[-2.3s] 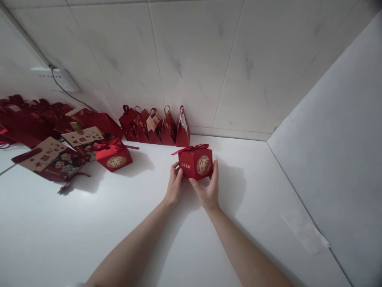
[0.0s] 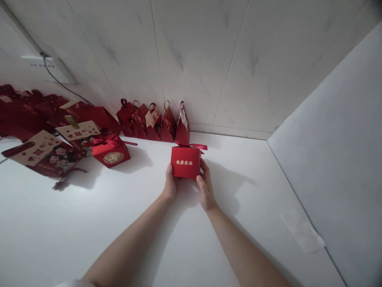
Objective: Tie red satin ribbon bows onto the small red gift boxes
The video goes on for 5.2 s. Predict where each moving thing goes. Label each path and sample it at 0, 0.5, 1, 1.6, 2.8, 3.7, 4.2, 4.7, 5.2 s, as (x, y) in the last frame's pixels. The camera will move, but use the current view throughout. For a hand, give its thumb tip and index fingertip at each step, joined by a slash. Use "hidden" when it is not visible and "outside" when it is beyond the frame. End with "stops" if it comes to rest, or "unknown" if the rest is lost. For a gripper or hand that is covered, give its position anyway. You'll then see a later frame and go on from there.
small red gift box with gold emblem and ribbon bow: (186, 162) (186, 162) (184, 162) (189, 159) (188, 159) (192, 159) (196, 157) (192, 161) (188, 175)
left hand: (170, 162)/(182, 160) (170, 161)/(182, 159) (162, 168)/(185, 167) (178, 165)/(186, 173) (177, 163)/(180, 165) (183, 166)/(185, 163) (181, 164)/(185, 160) (181, 167)/(187, 164) (167, 162)/(168, 157)
right hand: (199, 175)/(201, 159) (199, 175)/(200, 159) (192, 180)/(202, 158) (199, 172)/(202, 160) (199, 171)/(200, 163) (201, 170)/(203, 161) (205, 170)/(206, 161) (209, 173)/(210, 163) (220, 169)/(213, 163)

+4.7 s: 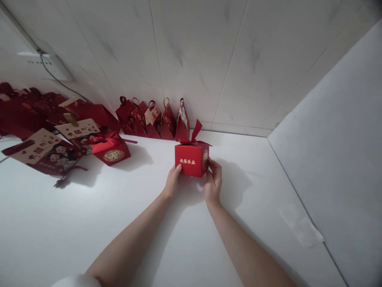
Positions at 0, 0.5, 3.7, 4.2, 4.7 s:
small red gift box with gold emblem and ribbon bow: (192, 159) (187, 172) hidden outside outside
left hand: (180, 165)/(187, 162) (166, 159)/(167, 154) unknown
right hand: (208, 170)/(210, 161) (220, 166)/(213, 161) (189, 181)/(188, 181) (187, 181)/(187, 182) (186, 180)/(185, 182)

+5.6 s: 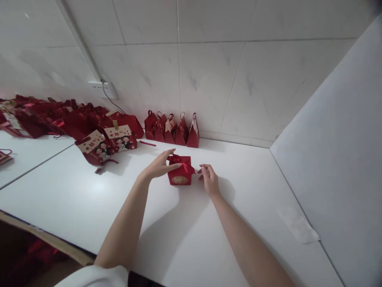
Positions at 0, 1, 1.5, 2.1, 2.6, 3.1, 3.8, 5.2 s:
small red gift box with gold emblem and ribbon bow: (180, 171) (194, 180) (192, 179) (192, 186) stops
left hand: (178, 163)/(175, 150) (185, 176)/(182, 182) (190, 190)/(185, 200) (182, 176)/(183, 175) (185, 173)/(186, 170) (184, 176)/(184, 186) (187, 177)/(182, 189) (191, 184)/(177, 189)
right hand: (204, 168)/(200, 168) (202, 193)/(200, 167) (196, 189)/(190, 169) (199, 193)/(189, 178) (202, 189)/(195, 180) (205, 187)/(211, 191) (207, 173)/(205, 175) (177, 219)/(178, 222)

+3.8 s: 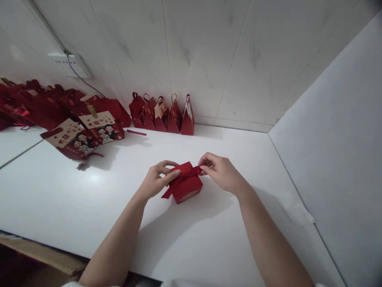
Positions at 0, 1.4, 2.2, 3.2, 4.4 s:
left hand: (180, 172)/(175, 184) (184, 179)/(168, 184) (185, 179)/(184, 177) (184, 184)/(183, 184) (176, 174)/(164, 182)
right hand: (202, 166)/(200, 168) (170, 218)/(171, 221) (195, 179)/(195, 182) (196, 179)/(201, 183) (193, 191)/(206, 197)

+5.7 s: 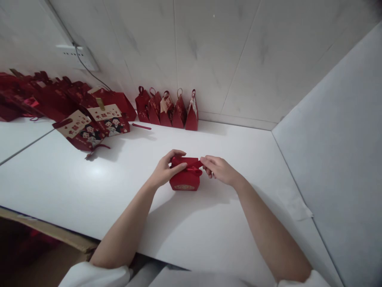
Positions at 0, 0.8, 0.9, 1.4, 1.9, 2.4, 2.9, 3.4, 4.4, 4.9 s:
small red gift box with gold emblem and ribbon bow: (186, 175) (187, 176) (187, 176) (186, 175) (187, 176) (193, 176) (195, 174) (189, 176) (189, 177) (191, 180)
left hand: (186, 162)/(185, 155) (189, 170)/(187, 170) (189, 170)/(188, 171) (172, 152)/(171, 158) (180, 161)/(172, 167) (180, 161)/(174, 167) (183, 165)/(178, 169) (180, 160)/(175, 166) (190, 172)/(190, 172) (192, 176)/(192, 174)
right hand: (200, 158)/(206, 169) (201, 161)/(205, 168) (202, 160)/(206, 167) (205, 166)/(211, 171) (200, 173)/(204, 179) (205, 160)/(207, 161) (174, 196)/(177, 187) (197, 194)/(196, 200) (204, 176)/(211, 184) (200, 166)/(195, 166)

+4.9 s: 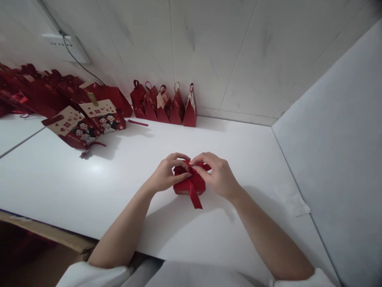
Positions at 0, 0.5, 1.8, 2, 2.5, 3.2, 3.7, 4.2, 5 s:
left hand: (190, 174)/(190, 172) (191, 173)/(189, 173) (191, 183)/(189, 168) (189, 180)/(188, 165) (181, 168)/(174, 170) (180, 164)/(172, 169) (179, 159)/(175, 166) (177, 158)/(173, 163) (188, 166)/(187, 168)
right hand: (198, 164)/(193, 165) (210, 168)/(210, 173) (198, 198)/(197, 203) (210, 189)/(218, 196) (202, 163)/(208, 173) (185, 181)/(188, 181) (176, 192)/(168, 182) (189, 199)/(185, 205) (203, 179)/(207, 177)

